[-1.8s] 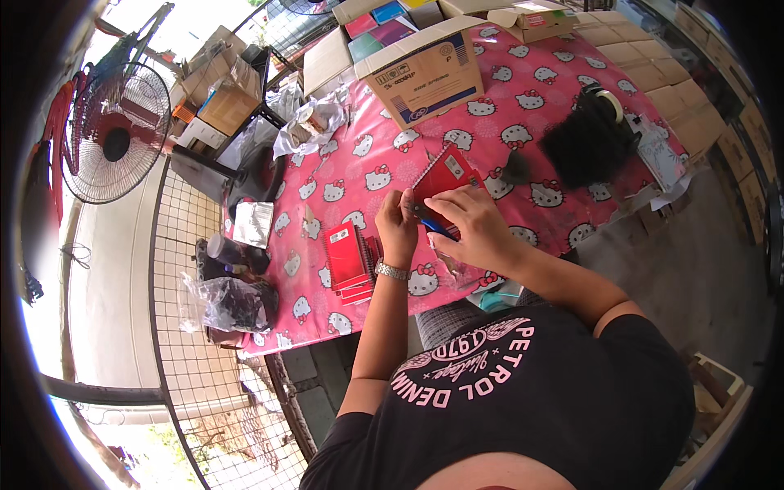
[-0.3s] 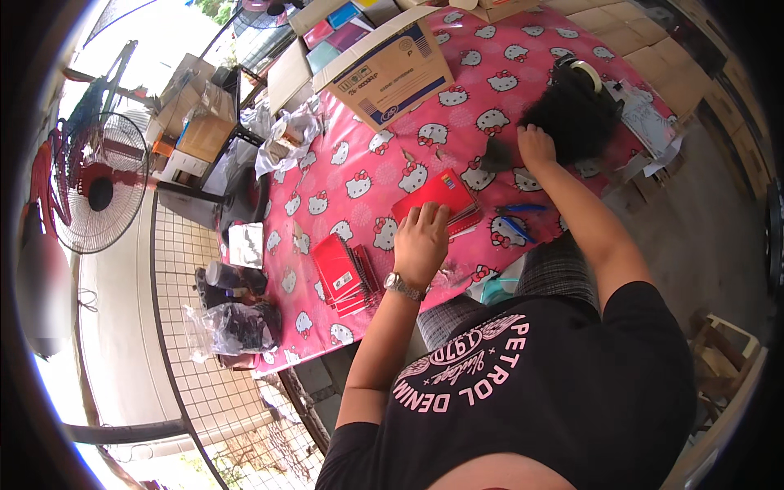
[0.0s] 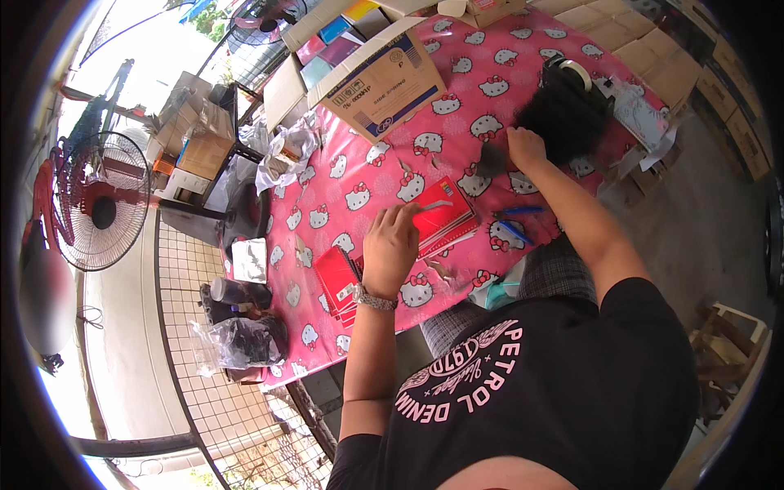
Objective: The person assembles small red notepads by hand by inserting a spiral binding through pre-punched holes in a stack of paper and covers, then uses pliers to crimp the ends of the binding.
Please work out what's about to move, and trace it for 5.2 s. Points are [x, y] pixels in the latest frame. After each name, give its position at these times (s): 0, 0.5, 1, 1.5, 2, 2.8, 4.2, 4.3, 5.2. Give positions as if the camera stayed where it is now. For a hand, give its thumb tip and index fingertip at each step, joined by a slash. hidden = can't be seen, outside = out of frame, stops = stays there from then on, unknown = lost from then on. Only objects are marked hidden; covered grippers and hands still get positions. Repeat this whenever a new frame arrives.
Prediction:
dark green rubbing pad: [492, 159] [492, 159] [492, 159] [492, 159] [492, 159] [492, 159] [443, 172] [433, 176] [482, 173]
small red notepad: [437, 208] [437, 208] [436, 210] [439, 213] [436, 219] [437, 218] [429, 213] [431, 212] [409, 175]
black spiral coil: hidden [459, 135] [431, 200] [431, 194] [428, 198] [430, 205] [432, 197] [432, 196] [396, 174]
left hand: [414, 224]/[420, 208] [420, 206]/[415, 195] [426, 213]/[416, 203] [438, 218]/[431, 202] [428, 210]/[424, 196] [432, 213]/[426, 200] [434, 208]/[414, 194] [432, 206]/[412, 192] [389, 201]/[381, 198]
right hand: [515, 139]/[515, 137] [480, 141]/[469, 135] [453, 196]/[437, 189] [451, 220]/[436, 193] [443, 203]/[436, 193] [446, 206]/[444, 187] [444, 184]/[421, 185] [441, 187]/[424, 184] [478, 185]/[477, 153]

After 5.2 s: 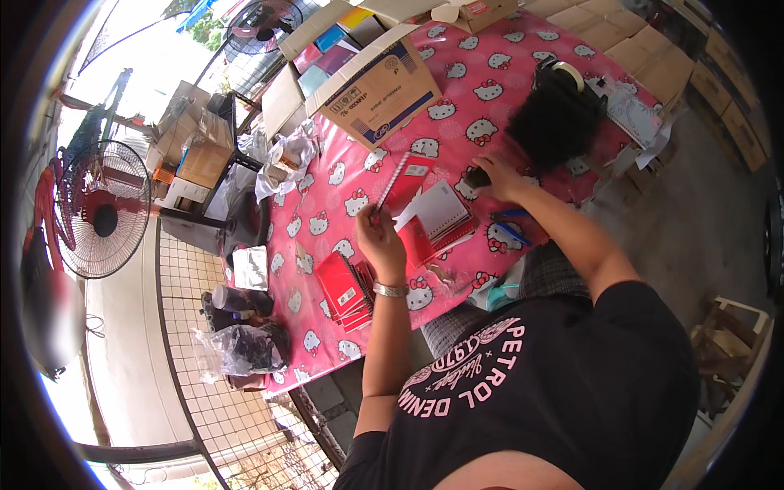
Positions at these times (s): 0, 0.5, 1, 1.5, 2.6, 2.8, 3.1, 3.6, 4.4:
blue-handled pliers: [510, 223] [502, 220] [367, 240] [364, 262] [420, 245] [422, 222] [442, 201] [504, 223] [504, 223]
small red notepad: [405, 183] [424, 177] [434, 179] [430, 178] [337, 285] stops
small red notepad: [431, 218] [431, 218] [431, 218] [431, 218] [411, 237] [415, 235] [415, 223] [431, 214] [436, 209]
black spiral coil: [392, 181] [413, 174] [427, 169] [424, 169] hidden hidden hidden hidden hidden
left hand: [387, 208]/[379, 205] [400, 195]/[393, 192] [403, 195]/[400, 189] [410, 193]/[408, 194] [343, 291]/[323, 290] [438, 262]/[419, 235] [443, 242]/[434, 217] [423, 222]/[422, 212] [445, 199]/[427, 202]
right hand: [473, 190]/[471, 158] [506, 231]/[505, 201] [435, 234]/[428, 197] [434, 234]/[422, 200] [443, 233]/[431, 200] [437, 211]/[431, 188] [452, 198]/[441, 180] [500, 176]/[501, 160] [455, 192]/[440, 185]

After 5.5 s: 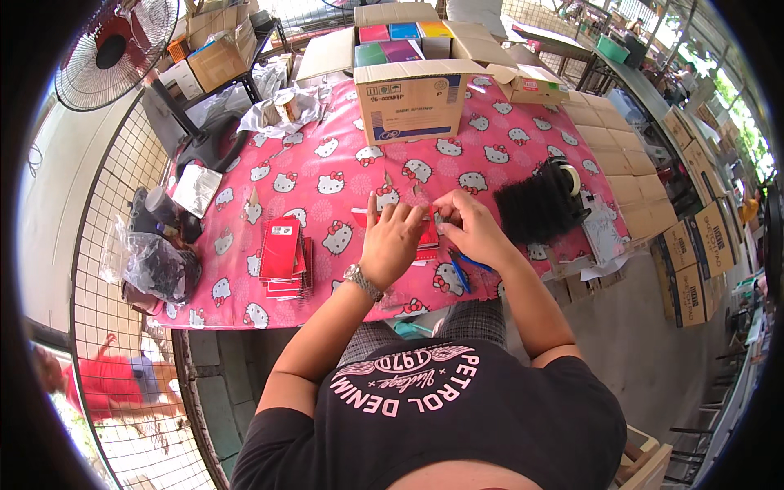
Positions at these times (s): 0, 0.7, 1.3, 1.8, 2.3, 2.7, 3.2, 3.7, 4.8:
blue-handled pliers: [463, 266] [463, 266] [463, 266] [463, 266] [463, 266] [463, 266] [460, 268] [397, 238] [454, 270]
dark green rubbing pad: hidden [442, 208] [435, 209] [434, 202] [426, 193] [446, 185] [472, 228] stops
small red notepad: [419, 228] [407, 226] [412, 231] [418, 231] [411, 231] [419, 219] [414, 207] [416, 209] [276, 247]
black spiral coil: [430, 211] [422, 216] [416, 219] [421, 217] [413, 214] [421, 201] [410, 190] [411, 194] hidden
left hand: [421, 230]/[419, 210] [414, 230]/[401, 215] [414, 231]/[406, 213] [411, 226]/[405, 209] [396, 218]/[394, 204] [399, 204]/[395, 194] [392, 202]/[386, 194] [386, 211]/[384, 206] [397, 248]/[395, 225]
right hand: [434, 223]/[437, 211] [437, 212]/[440, 197] [438, 221]/[416, 207] [438, 212]/[420, 200] [424, 203]/[406, 191] [437, 203]/[439, 184] [458, 280]/[472, 251] [403, 257]/[408, 217] [494, 209]/[498, 207]

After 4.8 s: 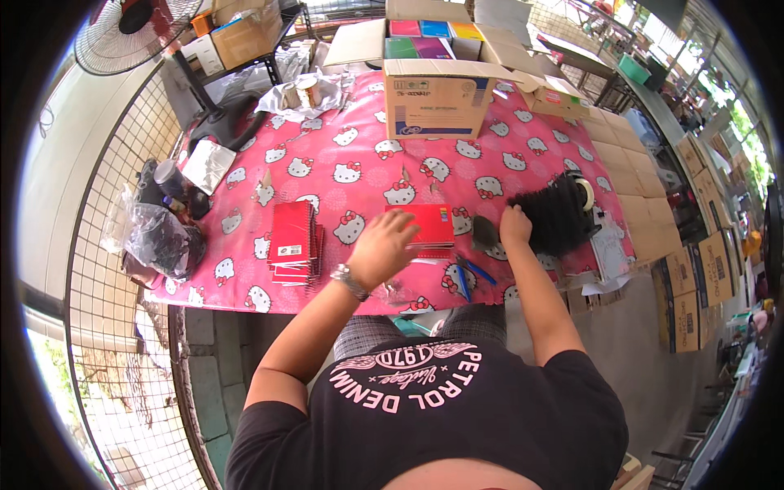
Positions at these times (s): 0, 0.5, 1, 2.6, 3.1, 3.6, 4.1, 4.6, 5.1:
blue-handled pliers: [468, 272] [468, 272] [468, 272] [468, 272] [468, 272] [468, 272] [468, 272] [460, 272] [419, 233]
dark green rubbing pad: [484, 232] [484, 232] hidden [472, 200] [456, 202] [437, 192] [426, 196] [465, 217] [465, 217]
small red notepad: [425, 225] [426, 227] [431, 228] [424, 226] [423, 228] [423, 225] [422, 227] [422, 205] [420, 196]
black spiral coil: hidden hidden [439, 204] [425, 217] [430, 211] [428, 209] [426, 208] [424, 187] [422, 178]
left hand: [410, 244]/[410, 222] [409, 221]/[417, 211] [427, 214]/[422, 203] [423, 228]/[415, 209] [414, 216]/[413, 198] [406, 211]/[406, 195] [406, 209]/[403, 193] [401, 198]/[393, 192] [397, 196]/[391, 195]
right hand: [506, 215]/[510, 213] [507, 205]/[509, 204] [458, 206]/[451, 197] [479, 217]/[461, 203] [467, 210]/[445, 198] [448, 199]/[431, 191] [436, 201]/[422, 196] [456, 273]/[474, 245] [421, 247]/[432, 209]

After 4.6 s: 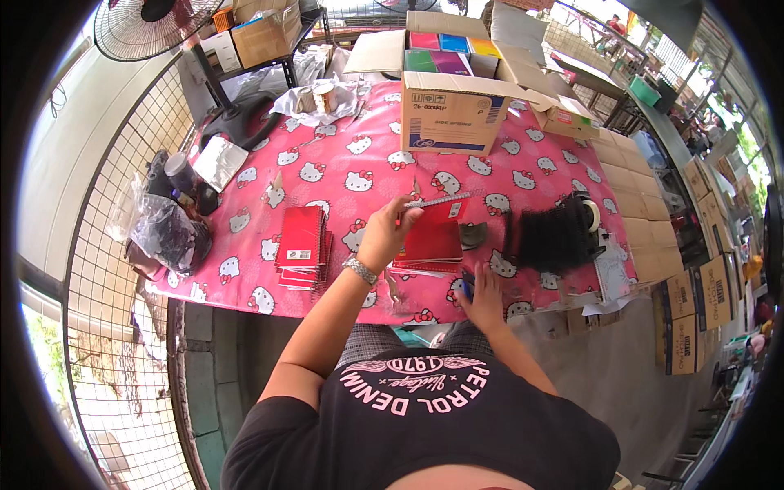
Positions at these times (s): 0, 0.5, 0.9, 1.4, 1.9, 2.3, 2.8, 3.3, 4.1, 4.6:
blue-handled pliers: [467, 287] [437, 246] [429, 240] [487, 268] [487, 288] stops
small red notepad: [435, 218] [433, 209] [430, 203] [300, 229] stops
small red notepad: [429, 249] [429, 249] [429, 249] [429, 249] [429, 249] [438, 235] [441, 207] [442, 248] [485, 253] [476, 262]
left hand: [414, 210]/[406, 203] [410, 207]/[404, 206] [399, 213]/[403, 203] [274, 243]/[267, 234] [436, 223]/[432, 216] [424, 217]/[430, 221] [408, 201]/[405, 196] [423, 269]/[429, 257] [438, 238]/[430, 230] [440, 240]/[434, 234]
right hand: [462, 287]/[481, 260] [431, 259]/[444, 223] [422, 248]/[420, 228] [466, 275]/[476, 265] [515, 225]/[518, 217] [452, 258]/[460, 222] [449, 235]/[460, 216] [449, 240]/[464, 218] [461, 244]/[460, 233] [450, 246]/[459, 237]

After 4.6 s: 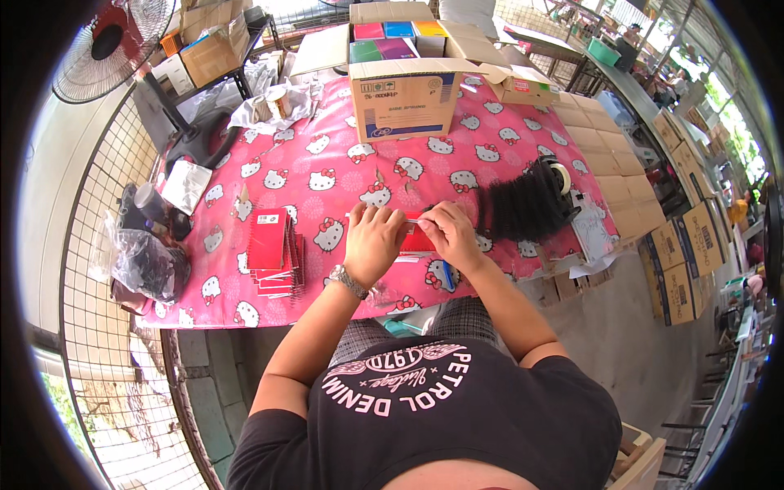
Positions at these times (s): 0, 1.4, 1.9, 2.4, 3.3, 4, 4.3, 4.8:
blue-handled pliers: [448, 276] [448, 276] [448, 276] [448, 276] [448, 276] [460, 239] [373, 243] [349, 245]
dark green rubbing pad: hidden [433, 208] [419, 215] [416, 200] [375, 201] [434, 212] stops
small red notepad: [414, 238] [404, 236] [409, 239] [384, 235] [379, 233] [368, 208] [364, 210] [352, 210]
black spiral coil: [412, 220] [409, 222] [411, 225] [398, 218] [388, 214] [385, 192] [385, 191] [379, 194]
left hand: [406, 226]/[399, 221] [407, 236]/[401, 219] [406, 235]/[393, 218] [375, 227]/[367, 209] [369, 219]/[358, 204] [366, 209]/[354, 207] [366, 213]/[355, 205] [355, 215]/[349, 206]
right hand: [417, 230]/[424, 220] [449, 206]/[423, 193] [442, 219]/[413, 209] [426, 208]/[398, 195] [394, 201]/[385, 190] [455, 251]/[472, 226] [404, 255]/[405, 219] [388, 257]/[385, 221]

